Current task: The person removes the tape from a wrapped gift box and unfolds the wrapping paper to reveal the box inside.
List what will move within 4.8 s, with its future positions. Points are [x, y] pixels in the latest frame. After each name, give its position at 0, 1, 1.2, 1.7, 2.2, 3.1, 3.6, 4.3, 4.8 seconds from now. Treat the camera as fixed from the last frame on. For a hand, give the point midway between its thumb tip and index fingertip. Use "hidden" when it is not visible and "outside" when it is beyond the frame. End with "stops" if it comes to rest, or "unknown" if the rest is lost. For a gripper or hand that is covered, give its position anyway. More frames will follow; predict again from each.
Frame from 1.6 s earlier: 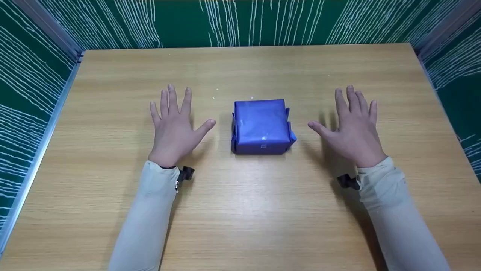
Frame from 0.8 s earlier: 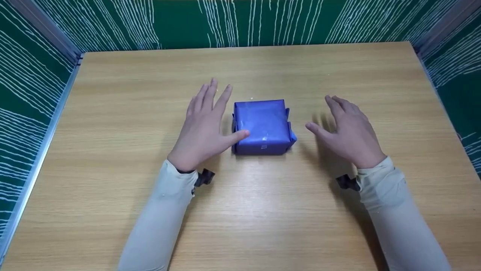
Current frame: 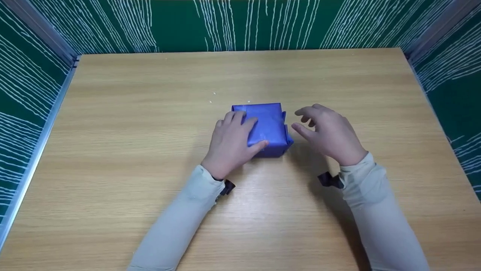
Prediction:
left hand: [272, 129] [276, 136] stops
right hand: [304, 120] [285, 123] [285, 124] [285, 124] [287, 125] [285, 120] [286, 123] stops

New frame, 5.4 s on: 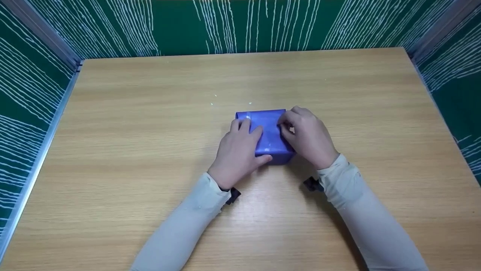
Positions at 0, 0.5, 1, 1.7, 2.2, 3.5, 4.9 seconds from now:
right hand: [291, 124] [294, 123] [297, 122] [300, 122] [302, 122] [299, 125] [303, 126]

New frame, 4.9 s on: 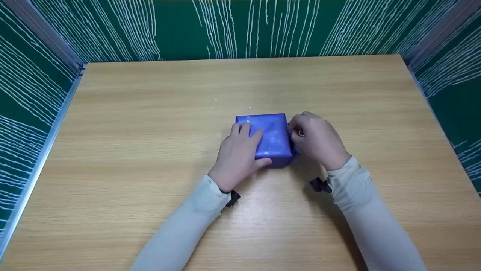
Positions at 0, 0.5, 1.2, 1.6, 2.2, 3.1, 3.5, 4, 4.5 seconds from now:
left hand: [276, 145] [276, 145] [276, 145] [276, 145] [276, 144] [276, 145] [276, 145] [271, 141] [267, 141]
right hand: [302, 130] [305, 129] [311, 128] [313, 127] [295, 132] [284, 150] stops

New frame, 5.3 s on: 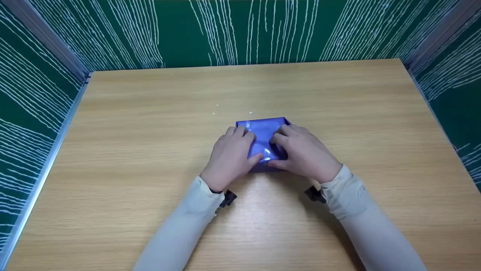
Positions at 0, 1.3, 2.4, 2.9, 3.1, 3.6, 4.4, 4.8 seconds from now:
left hand: [267, 146] [258, 143] [255, 142] [252, 143] [252, 143] [251, 142] [246, 142] [245, 142]

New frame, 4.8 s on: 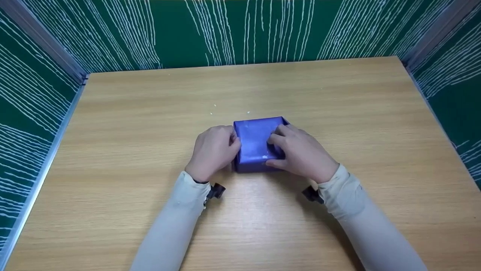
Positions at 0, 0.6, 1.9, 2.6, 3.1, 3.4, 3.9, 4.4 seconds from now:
left hand: [242, 141] [249, 143] [238, 141] [229, 142] [221, 142] [231, 135] [263, 143] [264, 149]

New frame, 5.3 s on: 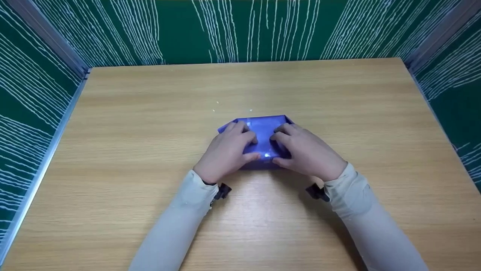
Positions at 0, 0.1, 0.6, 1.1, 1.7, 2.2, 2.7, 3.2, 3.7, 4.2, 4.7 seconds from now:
left hand: [268, 150] [268, 150] [268, 150] [267, 149] [267, 150] [268, 148] [263, 120] [261, 117] stops

